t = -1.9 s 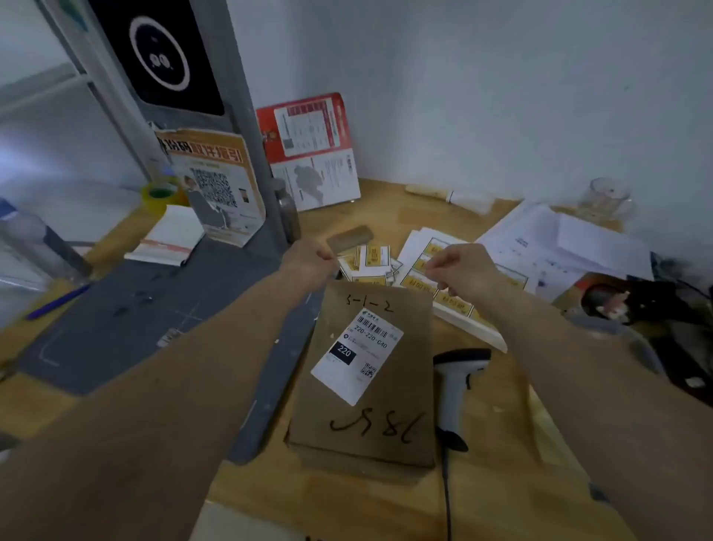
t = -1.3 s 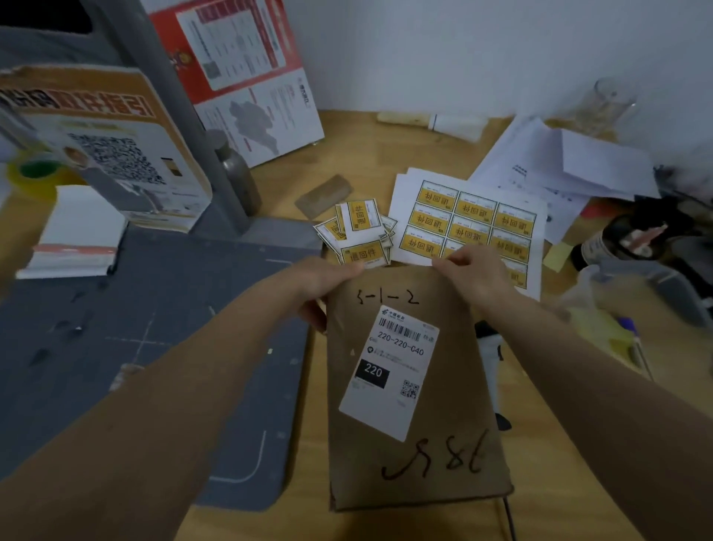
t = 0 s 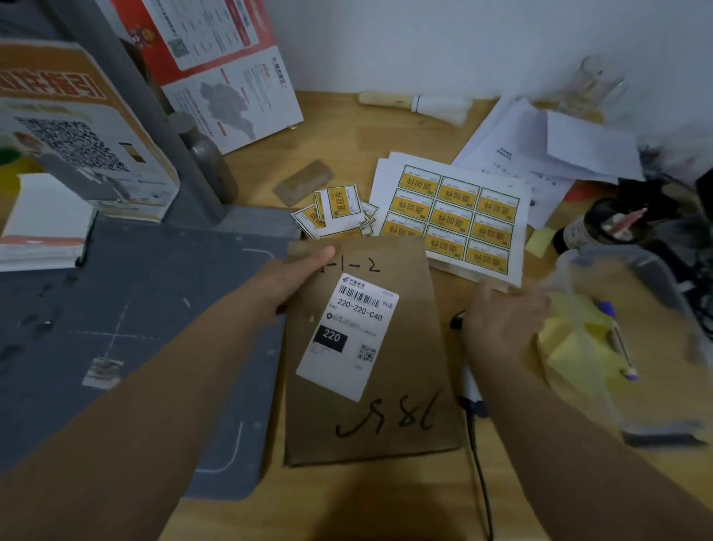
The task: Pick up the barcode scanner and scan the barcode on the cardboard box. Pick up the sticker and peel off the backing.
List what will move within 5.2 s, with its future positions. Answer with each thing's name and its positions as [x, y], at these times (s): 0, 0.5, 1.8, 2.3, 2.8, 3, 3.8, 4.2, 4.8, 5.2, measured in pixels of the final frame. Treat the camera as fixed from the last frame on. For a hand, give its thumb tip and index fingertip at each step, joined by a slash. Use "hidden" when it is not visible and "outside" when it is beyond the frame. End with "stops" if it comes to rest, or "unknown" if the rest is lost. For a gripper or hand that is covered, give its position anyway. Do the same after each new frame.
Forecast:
brown cardboard box with shipping label: [368, 350] [373, 339] [369, 279] [370, 274] [377, 323] [374, 344] [366, 361] stops
gray and black corded barcode scanner: [469, 379] [473, 340] outside [614, 421] [529, 354] [516, 374] [463, 318] [454, 320] [449, 325] [449, 325]
yellow and white sticker with backing: [336, 221] [336, 221] [336, 221] [336, 221] [336, 221] [336, 221] [336, 221] [336, 221] [336, 221] [331, 205]
left hand: [343, 249]/[321, 268] [361, 359]/[340, 330] [377, 331]/[297, 286] [371, 335]/[299, 276] [359, 363]/[335, 330] [356, 381]/[335, 354] [307, 243]/[314, 236] [285, 238]/[293, 241] [273, 218]/[282, 210] [289, 245]/[294, 242]

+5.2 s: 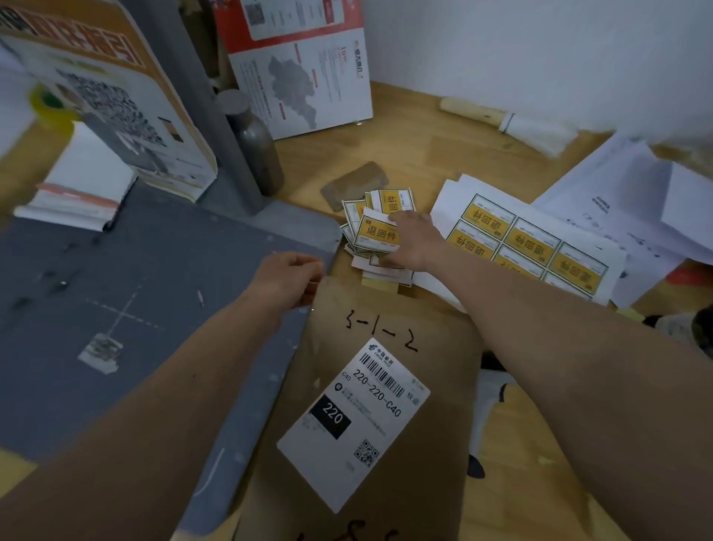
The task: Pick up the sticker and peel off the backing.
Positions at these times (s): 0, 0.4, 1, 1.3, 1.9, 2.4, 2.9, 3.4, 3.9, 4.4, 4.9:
yellow and white sticker with backing: [379, 232] [382, 225] [408, 237] [439, 300] outside outside hidden hidden hidden hidden hidden
left hand: [320, 267]/[326, 264] [329, 260]/[332, 267] [409, 253]/[407, 242] [454, 292]/[442, 276] outside/[668, 506] outside outside unknown
right hand: [378, 259]/[391, 216] [387, 244]/[400, 201] [397, 273]/[464, 188] [487, 333]/[496, 320] outside outside outside unknown

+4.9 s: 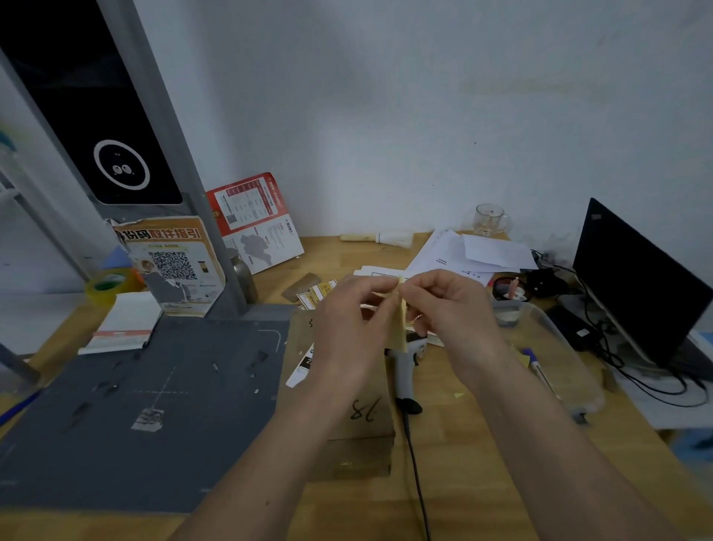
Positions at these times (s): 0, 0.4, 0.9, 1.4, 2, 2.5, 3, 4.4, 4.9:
yellow and white sticker with backing: [402, 312] [401, 322] [403, 316] [404, 316] [401, 309] [401, 311] [401, 315] [412, 302] [399, 295]
left hand: [395, 293]/[403, 280] [404, 295]/[416, 276] [411, 297]/[421, 274] [414, 292]/[420, 273] [408, 288]/[415, 271] [398, 283]/[410, 285] [395, 295]/[404, 299] [412, 309]/[412, 292] [403, 298]/[413, 275]
right hand: [402, 291]/[401, 295] [403, 288]/[401, 289] [408, 285]/[404, 287] [412, 277]/[405, 284] [409, 281]/[401, 285] [410, 281]/[405, 287] [405, 289]/[400, 293] [419, 281]/[415, 287] [413, 268]/[407, 281]

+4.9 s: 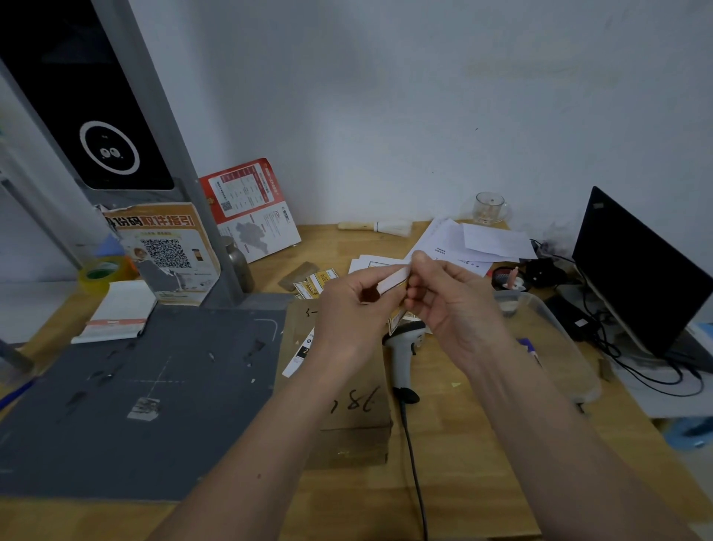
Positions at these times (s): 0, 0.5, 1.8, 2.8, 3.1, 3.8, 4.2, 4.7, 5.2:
yellow and white sticker with backing: [398, 284] [399, 279] [411, 278] [390, 288] [389, 288] [404, 298] [395, 294] [408, 291] [468, 303]
left hand: [402, 287]/[413, 264] [401, 282]/[411, 257] [407, 284]/[412, 264] [388, 275]/[397, 278] [383, 276]/[394, 280] [390, 277]/[396, 278] [383, 275]/[399, 284] [390, 276]/[409, 287] [455, 285]/[468, 300]
right hand: [413, 257]/[407, 270] [406, 268]/[406, 268] [408, 282]/[405, 279] [390, 284]/[391, 282] [390, 281]/[388, 286] [395, 281]/[393, 282] [392, 285]/[390, 289] [417, 285]/[411, 288] [474, 294]/[464, 300]

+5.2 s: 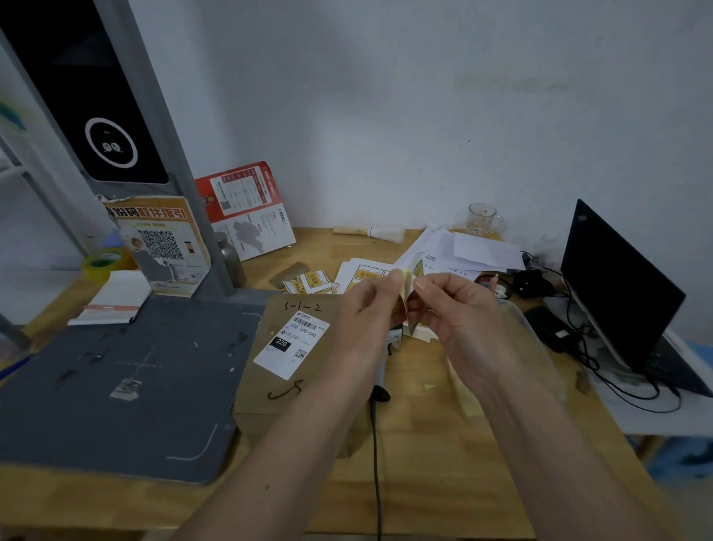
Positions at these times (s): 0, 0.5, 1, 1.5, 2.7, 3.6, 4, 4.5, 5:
yellow and white sticker with backing: [410, 292] [440, 302] [453, 290] [462, 302] [471, 290] [508, 291] [493, 294] [494, 305] [498, 294]
left hand: [397, 274]/[412, 290] [433, 297]/[439, 306] [449, 293]/[454, 301] [458, 293]/[459, 305] [464, 295]/[470, 304] [460, 292]/[464, 306] [496, 321]/[494, 325] [484, 317]/[489, 327] [478, 303]/[488, 310]
right hand: [415, 284]/[407, 290] [451, 299]/[446, 303] [456, 307]/[457, 312] [465, 308]/[455, 315] [468, 314]/[465, 323] [503, 300]/[511, 315] [487, 307]/[489, 321] [495, 317]/[494, 328] [494, 301]/[470, 327]

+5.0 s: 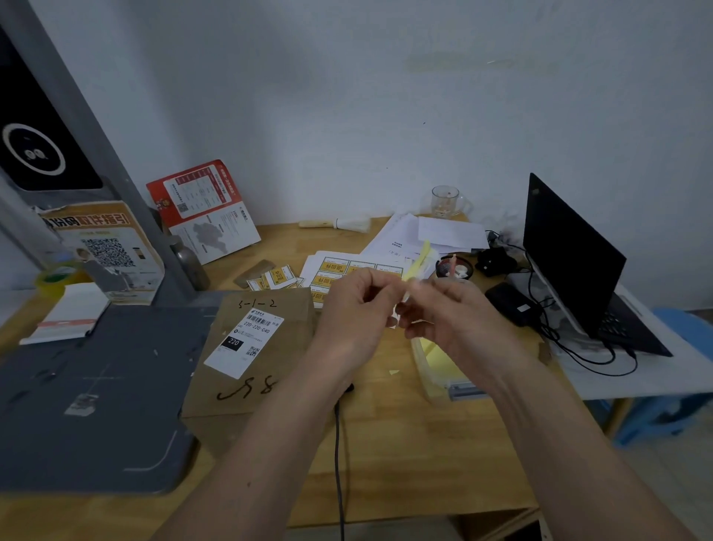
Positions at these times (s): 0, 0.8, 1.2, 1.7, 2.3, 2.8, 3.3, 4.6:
yellow and white sticker with backing: [416, 271] [404, 285] [401, 287] [395, 279] [400, 276] [405, 281] [396, 288] [391, 272]
left hand: [399, 282]/[408, 289] [387, 273]/[398, 287] [406, 283]/[403, 289] [386, 270]/[385, 279] [386, 268]/[387, 277] [394, 264]/[396, 273] [389, 266]/[390, 276] [379, 272]/[391, 276]
right hand: [407, 278]/[394, 307] [405, 297]/[413, 308] [402, 307]/[405, 311] [411, 288]/[398, 306] [402, 284]/[412, 297] [410, 288]/[422, 297] [407, 294]/[421, 304] [404, 296]/[406, 307]

